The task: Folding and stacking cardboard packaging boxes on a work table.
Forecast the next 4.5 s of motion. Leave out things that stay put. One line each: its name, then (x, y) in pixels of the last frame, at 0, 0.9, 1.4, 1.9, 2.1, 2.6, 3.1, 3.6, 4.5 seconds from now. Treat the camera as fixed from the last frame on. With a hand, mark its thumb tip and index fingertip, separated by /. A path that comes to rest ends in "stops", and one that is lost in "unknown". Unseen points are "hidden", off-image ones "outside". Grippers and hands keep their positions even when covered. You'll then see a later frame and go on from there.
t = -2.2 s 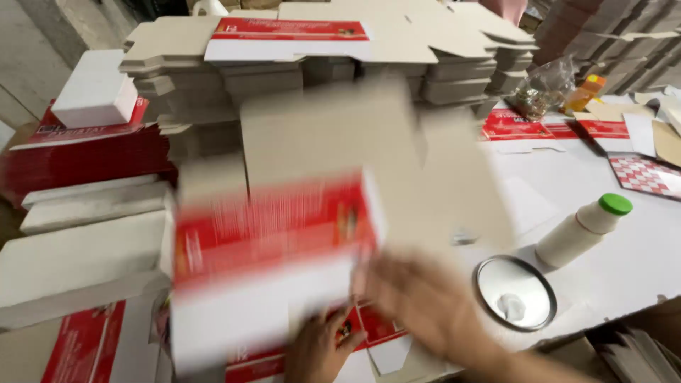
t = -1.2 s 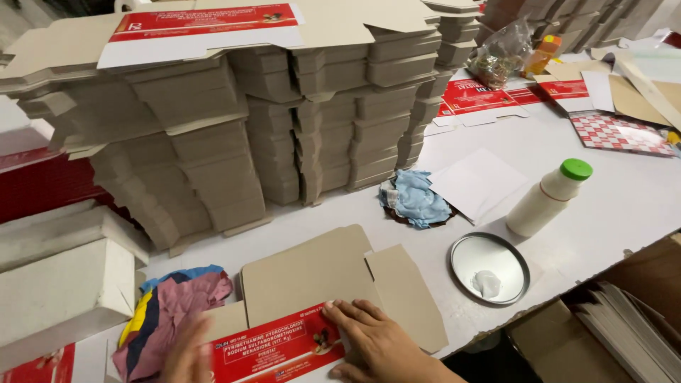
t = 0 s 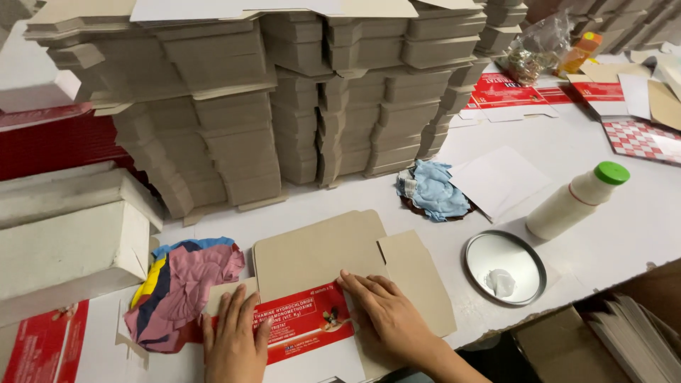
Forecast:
left hand: (268, 317)/(252, 291) (293, 309)/(280, 291) (307, 314)/(282, 291) (320, 287)/(314, 280) (323, 286)/(316, 283) (328, 287)/(316, 280) stops
right hand: (356, 313)/(347, 269) (349, 323)/(340, 259) (345, 340)/(341, 257) (343, 342)/(343, 260) (373, 326)/(379, 258) (490, 305)/(519, 264) (490, 305)/(498, 277) (486, 304)/(494, 285) (357, 296)/(340, 275)

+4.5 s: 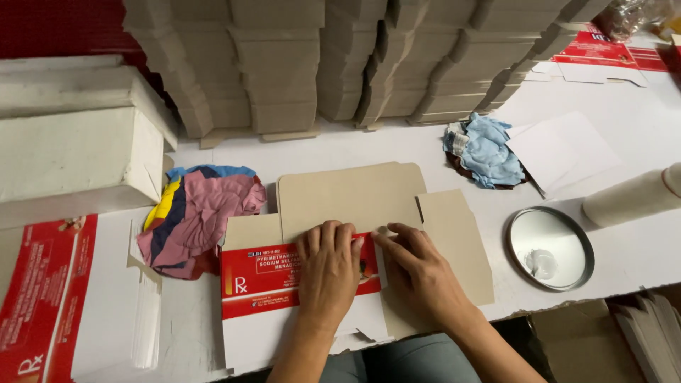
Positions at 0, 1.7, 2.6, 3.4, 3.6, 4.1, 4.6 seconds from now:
red and white carton blank: (349, 257) (356, 258) (353, 254) (347, 257) (347, 254) (348, 255) (335, 267)

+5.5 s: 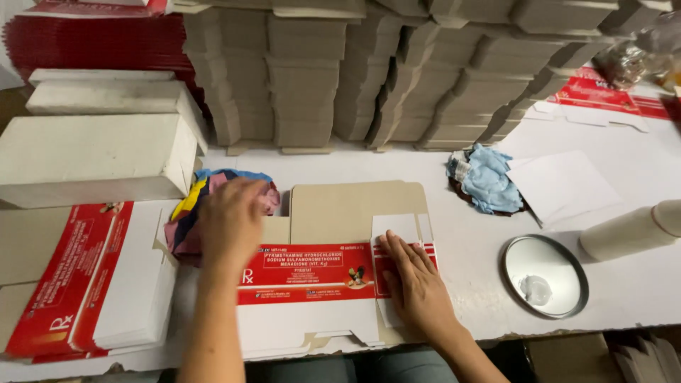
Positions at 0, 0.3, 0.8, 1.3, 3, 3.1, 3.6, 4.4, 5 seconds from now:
red and white carton blank: hidden hidden hidden hidden hidden (427, 102) (356, 265) (354, 255) (356, 255)
pink multicolored cloth pad: (218, 213) (223, 211) (241, 207) (329, 293) (235, 199) stops
left hand: (266, 205)/(265, 187) (250, 206)/(238, 186) (260, 194)/(269, 178) (380, 279)/(370, 248) (386, 279)/(373, 234) (384, 267)/(368, 238) (317, 218)/(314, 192) (316, 264)/(302, 233) (323, 272)/(308, 236)

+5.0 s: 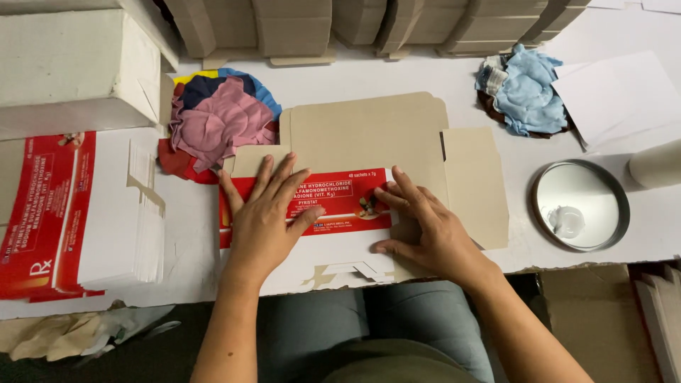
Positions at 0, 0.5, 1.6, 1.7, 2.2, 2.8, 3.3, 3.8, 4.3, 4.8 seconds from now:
red and white carton blank: (360, 194) (362, 194) (352, 200) (352, 199) (355, 203) (351, 200) (354, 198) (350, 197) stops
left hand: (322, 212)/(305, 172) (344, 199)/(340, 163) (373, 181)/(367, 170) (372, 181)/(367, 171) (370, 181)/(366, 173) (364, 181)/(360, 172) stops
right hand: (377, 254)/(395, 168) (374, 253)/(397, 168) (381, 211)/(379, 175) (381, 215)/(380, 177) (391, 267)/(388, 231) (526, 245)/(548, 217) (533, 258)/(554, 229) (524, 249)/(548, 238) (399, 205)/(382, 176) (401, 229)/(383, 203)

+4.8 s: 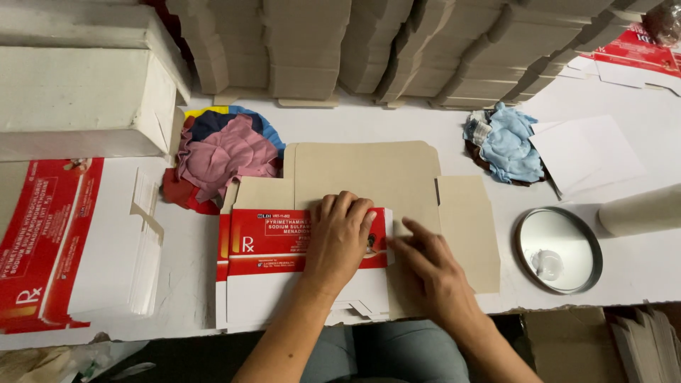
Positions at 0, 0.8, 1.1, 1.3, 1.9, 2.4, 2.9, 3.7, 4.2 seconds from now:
red and white carton blank: (356, 232) (360, 231) (361, 235) (346, 233) (345, 230) (345, 230) (344, 228) (343, 237) (341, 237)
pink multicolored cloth pad: (223, 156) (223, 156) (223, 156) (223, 156) (223, 156) (223, 156) (223, 156) (223, 156) (277, 144)
left hand: (376, 214)/(370, 205) (376, 216)/(369, 208) (373, 216)/(368, 210) (373, 218)/(368, 209) (378, 218)/(371, 211) (383, 221)/(373, 209) (373, 222)/(368, 209) (310, 224)/(303, 195) (298, 165)/(309, 153)
right hand: (409, 264)/(393, 238) (419, 304)/(396, 266) (486, 268)/(519, 228) (466, 269)/(501, 215) (402, 246)/(407, 204) (378, 287)/(405, 205) (376, 289)/(407, 204) (399, 252)/(405, 204) (403, 252)/(407, 208)

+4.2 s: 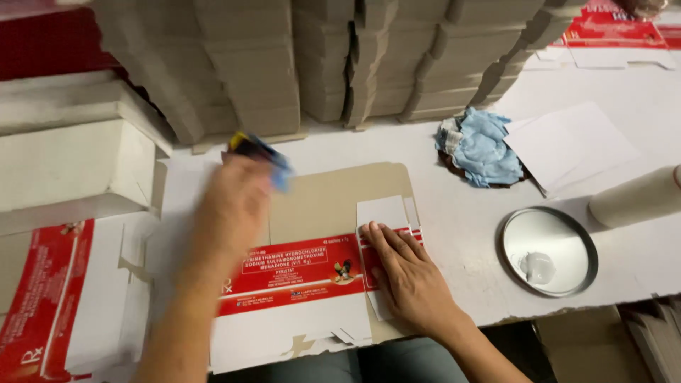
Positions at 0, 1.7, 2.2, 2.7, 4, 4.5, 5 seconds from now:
pink multicolored cloth pad: (243, 181) (205, 184) stops
left hand: (265, 198)/(275, 185) (379, 297)/(361, 239) (377, 299)/(357, 241) (375, 302)/(355, 244) (289, 261)/(273, 231) (294, 267)/(276, 228) (341, 234)/(334, 219)
right hand: (375, 270)/(371, 226) (387, 183)/(401, 98) unknown

